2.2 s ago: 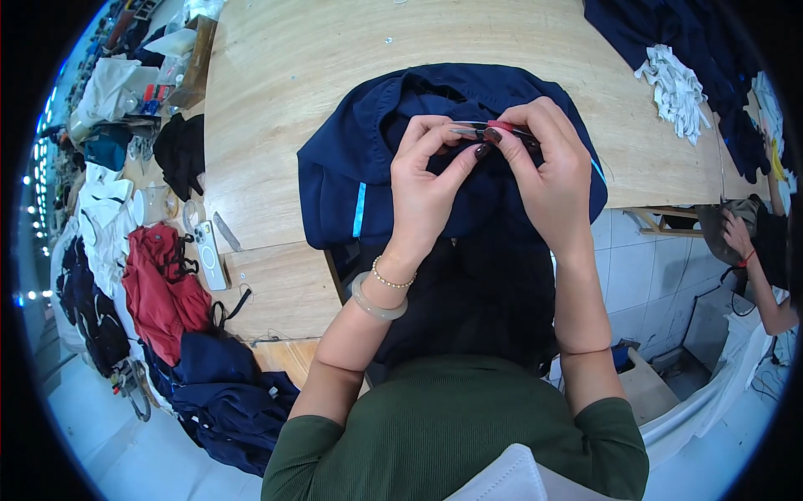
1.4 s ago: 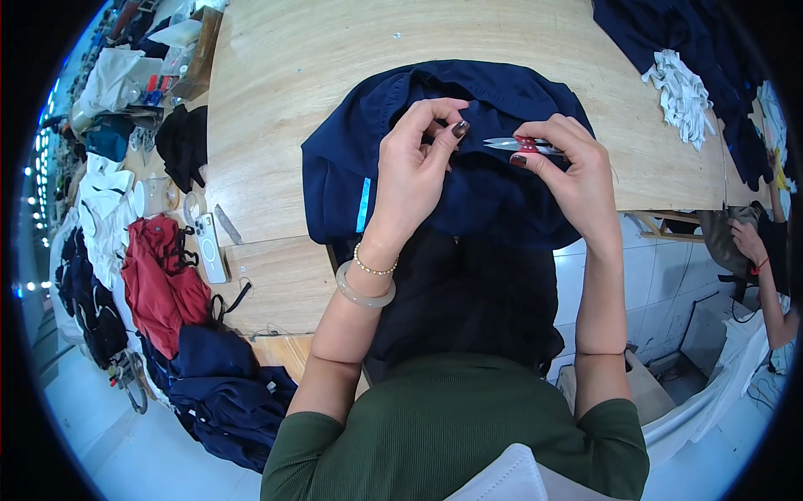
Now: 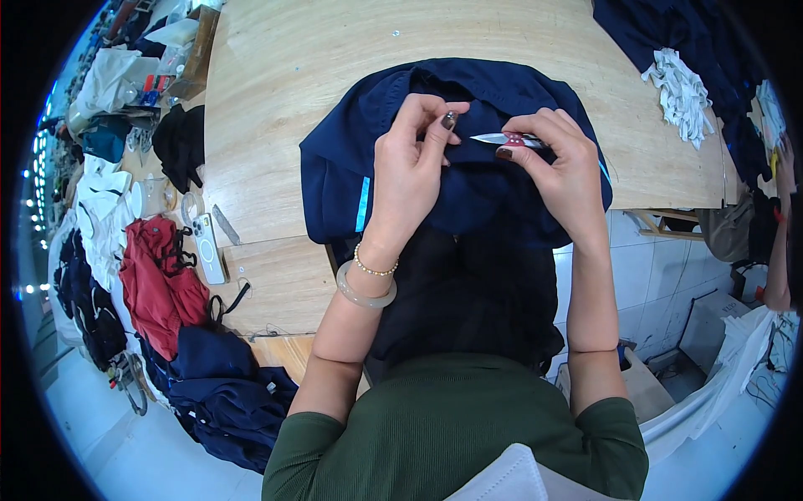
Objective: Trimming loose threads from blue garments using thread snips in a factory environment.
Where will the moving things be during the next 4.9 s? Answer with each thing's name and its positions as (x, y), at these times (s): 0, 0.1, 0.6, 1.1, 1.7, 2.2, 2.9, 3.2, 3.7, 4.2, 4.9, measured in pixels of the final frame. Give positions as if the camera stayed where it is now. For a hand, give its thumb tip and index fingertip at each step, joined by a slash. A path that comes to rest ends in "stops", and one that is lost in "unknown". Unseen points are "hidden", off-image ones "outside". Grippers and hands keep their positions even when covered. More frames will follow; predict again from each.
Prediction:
red-handled thread snips: (512, 140) (520, 138) (557, 126) (532, 127) (535, 124) (535, 132) (519, 141) (500, 137) (502, 141) (527, 125) (536, 150)
left hand: (449, 116)/(451, 119) (440, 112)/(444, 116) (416, 120)/(423, 113) (442, 162)/(453, 127) (433, 141)/(427, 132) (453, 147)/(449, 144) (446, 135)/(448, 131) (445, 132)/(448, 128) (445, 130)/(449, 128) (389, 95)/(401, 89) (456, 141)/(461, 136)
right hand: (510, 150)/(514, 133) (514, 148)/(519, 131) (550, 135)/(552, 121) (535, 137)/(523, 120) (540, 136)/(525, 121) (537, 139)/(524, 126) (516, 147)/(520, 132) (502, 142)/(505, 129) (501, 143)/(506, 133) (523, 135)/(530, 118) (531, 153)/(539, 139)

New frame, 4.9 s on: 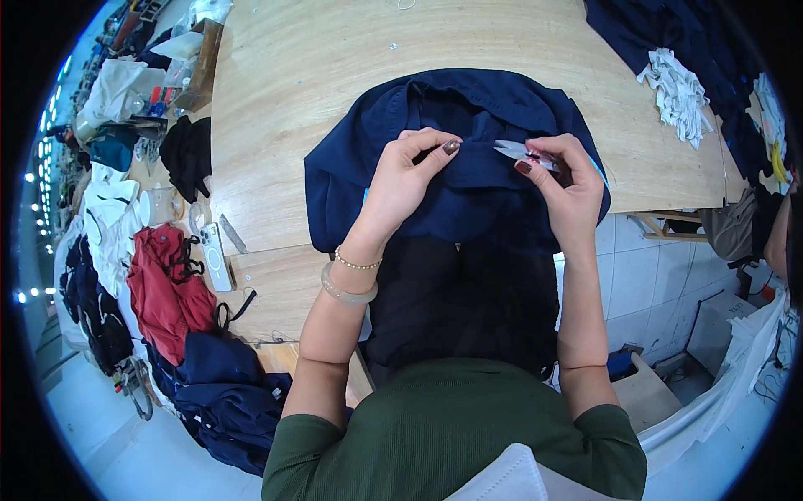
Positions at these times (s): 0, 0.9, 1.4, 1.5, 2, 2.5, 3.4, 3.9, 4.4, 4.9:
navy shorts with light blue stripes: (458, 164) (454, 167) (454, 167) (452, 166) (452, 166) (455, 167) (451, 185) (455, 178) (448, 175) (455, 174)
red-handled thread snips: (529, 157) (502, 158) (499, 159) (506, 157) (534, 195) (548, 142) (609, 128) (633, 124) (614, 112) (583, 168)
left hand: (451, 151)/(456, 146) (450, 147)/(460, 149) (452, 148)/(458, 152) (452, 146)/(457, 151) (445, 142)/(455, 147) (419, 136)/(383, 129) (255, 152)/(267, 142) (288, 153)/(292, 140) (383, 138)/(380, 130) (466, 145)/(464, 145)
right hand: (524, 160)/(532, 146) (496, 166)/(507, 148) (497, 164)/(504, 150) (502, 162)/(509, 150) (508, 182)/(503, 183) (532, 141)/(554, 112) (640, 118)/(625, 99) (605, 120)/(598, 107) (594, 111)/(589, 103) (574, 158)/(572, 151)

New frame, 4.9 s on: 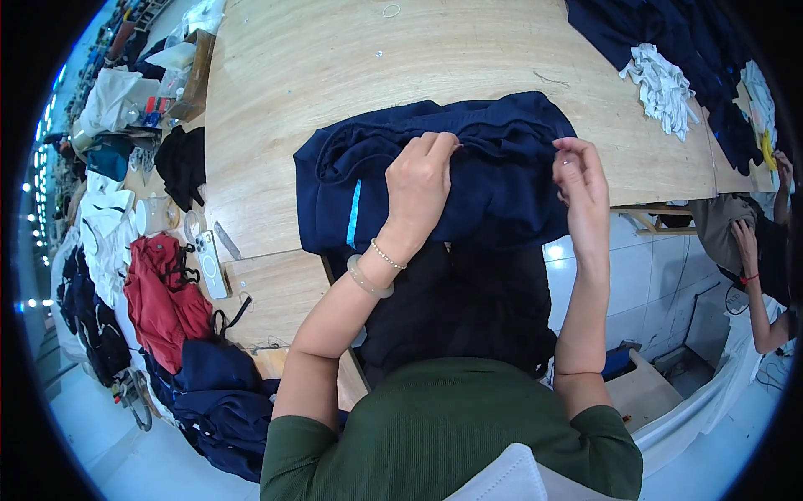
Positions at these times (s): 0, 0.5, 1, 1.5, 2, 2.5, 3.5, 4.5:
red-handled thread snips: (566, 164) (501, 178) (477, 174) (520, 172) (550, 148) (559, 142) (532, 147) (514, 172)
left hand: (452, 147)/(449, 147) (441, 141)/(438, 146) (437, 135)/(433, 142) (436, 136)/(436, 134) (483, 164)/(488, 155) (487, 156)/(488, 155) (476, 141)/(477, 139) (475, 133)/(480, 134)
right hand: (557, 155)/(555, 148) (493, 179)/(505, 176) (468, 176)/(484, 173) (521, 149)/(520, 148) (553, 151)/(544, 151) (559, 147)/(553, 140) (533, 150)/(529, 143) (512, 172)/(523, 170)

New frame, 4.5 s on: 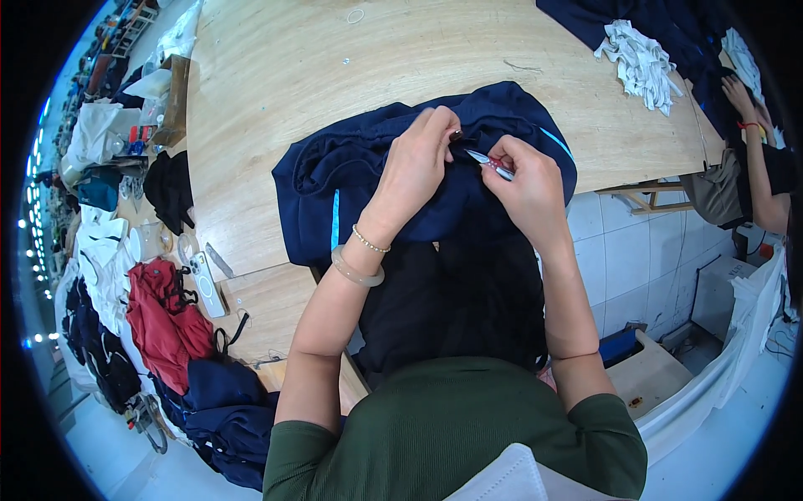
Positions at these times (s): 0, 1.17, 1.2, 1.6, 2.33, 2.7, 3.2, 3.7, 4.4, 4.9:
navy shorts with light blue stripes: (427, 173) (432, 172) (433, 171) (431, 172) (416, 173) (393, 181) (436, 157) stops
red-handled thread snips: (493, 165) (565, 148) (566, 147) (517, 172) (494, 185) (516, 170) (535, 139) (555, 108) (554, 101) (554, 98)
left hand: (449, 130)/(454, 130) (476, 159)/(465, 149) (474, 158)/(464, 149) (464, 159)/(462, 157) (461, 171)/(463, 166) (485, 182)/(478, 174) (459, 240)/(460, 235) (531, 222)/(540, 216) (617, 187)/(613, 180) (613, 197)/(613, 194)
right hand: (491, 166)/(502, 162) (560, 158)/(568, 146) (562, 157)/(569, 145) (519, 178)/(525, 177) (494, 174)/(486, 186) (527, 164)/(512, 173) (528, 144)/(531, 125) (551, 121)/(562, 115) (537, 106)/(552, 100) (539, 110)/(552, 105)

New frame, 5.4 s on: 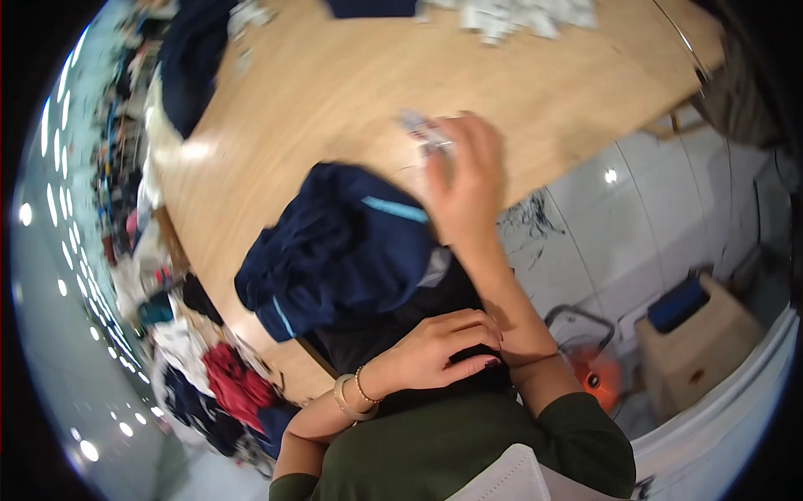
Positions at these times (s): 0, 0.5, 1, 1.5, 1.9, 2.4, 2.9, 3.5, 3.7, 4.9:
navy shorts with light blue stripes: (336, 250) (336, 250) (310, 278) (294, 291) (305, 282) (291, 296) (291, 294) (298, 287) stops
red-handled thread snips: (424, 132) (451, 113) (493, 105) (519, 97) (424, 154) (350, 219) (311, 292) (306, 295) (305, 294) (429, 182)
left hand: (489, 357)/(492, 345) (387, 344)/(384, 338) (309, 266)/(298, 261) (240, 308)/(241, 302) (296, 264)/(290, 264) (266, 278)/(266, 280) (265, 278)/(265, 279) (280, 278)/(278, 276) (279, 279)/(277, 277) (236, 314)/(237, 313)
right hand: (432, 153)/(443, 123) (456, 127)/(455, 102) (488, 114)/(504, 102) (505, 110)/(530, 97) (421, 167)/(440, 147) (353, 235)/(346, 207) (314, 300)/(318, 294) (306, 299)/(316, 297) (305, 297)/(313, 294) (420, 189)/(420, 170)

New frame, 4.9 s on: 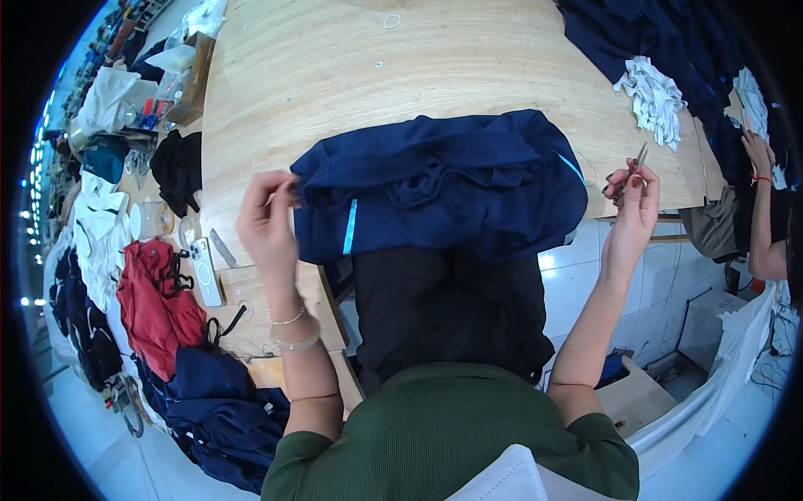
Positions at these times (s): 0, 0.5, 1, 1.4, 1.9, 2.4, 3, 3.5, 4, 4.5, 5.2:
navy shorts with light blue stripes: (439, 185) (424, 195) (426, 197) (420, 193) (419, 195) (420, 194) (415, 197) (451, 184) (569, 233) (621, 198) (464, 188)
red-handled thread snips: (634, 173) (538, 156) (568, 156) (472, 175) (393, 193) (390, 191) (426, 180) (478, 184) (698, 84) hidden (519, 137)
left hand: (296, 181)/(302, 179) (302, 151)/(307, 148) (302, 187)/(296, 178) (345, 178)/(344, 174) (349, 190)/(349, 186) (351, 194)/(351, 191) (275, 175)/(288, 173) (442, 246)/(452, 205) (531, 108)/(560, 68) (158, 8)/outside (428, 176)/(420, 150)
right hand: (632, 173)/(624, 164) (541, 164)/(538, 149) (570, 161)/(560, 152) (479, 185)/(474, 178) (394, 181)/(392, 199) (390, 182)/(388, 198) (424, 194)/(417, 197) (447, 201)/(464, 192) (670, 93)/(652, 73) unknown

